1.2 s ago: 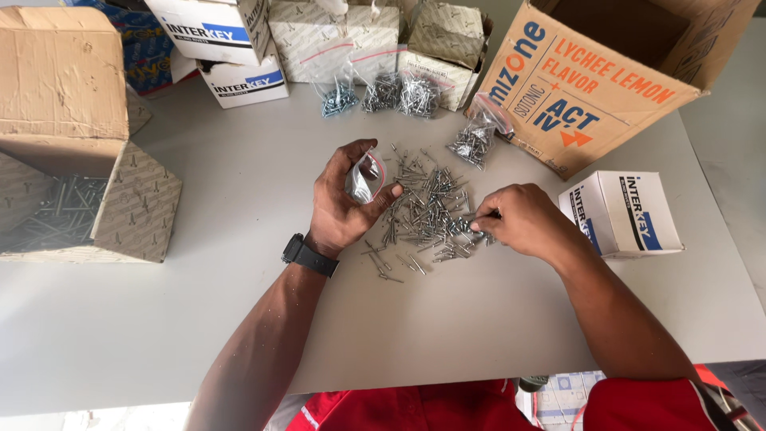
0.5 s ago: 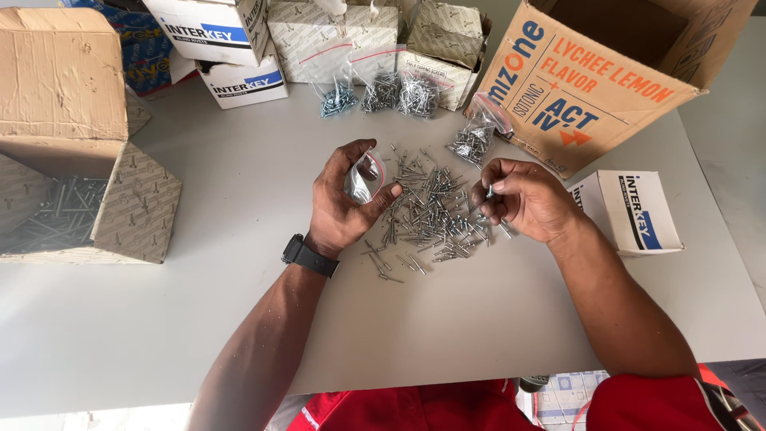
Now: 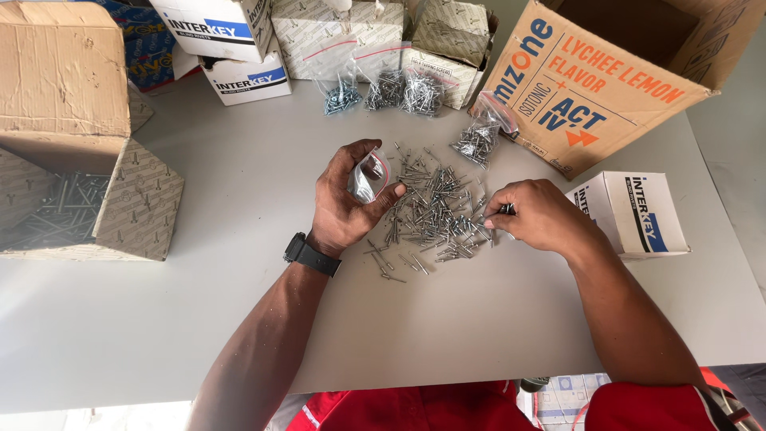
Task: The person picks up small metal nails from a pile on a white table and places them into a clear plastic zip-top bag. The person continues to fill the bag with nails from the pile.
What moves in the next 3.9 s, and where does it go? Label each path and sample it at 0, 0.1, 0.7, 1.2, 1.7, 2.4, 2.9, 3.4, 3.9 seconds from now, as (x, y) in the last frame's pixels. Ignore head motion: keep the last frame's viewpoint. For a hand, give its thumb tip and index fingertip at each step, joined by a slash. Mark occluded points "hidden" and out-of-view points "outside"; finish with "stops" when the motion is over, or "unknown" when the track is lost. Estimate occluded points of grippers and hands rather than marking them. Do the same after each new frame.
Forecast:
small bunch of metal nails: (504, 211) (505, 212) (495, 204) (486, 197) (492, 214) (486, 214) (492, 201) (398, 170) (395, 164)
right hand: (495, 220)/(493, 222) (499, 225)/(494, 226) (487, 222)/(486, 223) (486, 192)/(481, 194) (476, 230)/(474, 223) (476, 225)/(476, 220) (485, 209)/(478, 208) (381, 182)/(382, 173) (402, 174)/(385, 172)

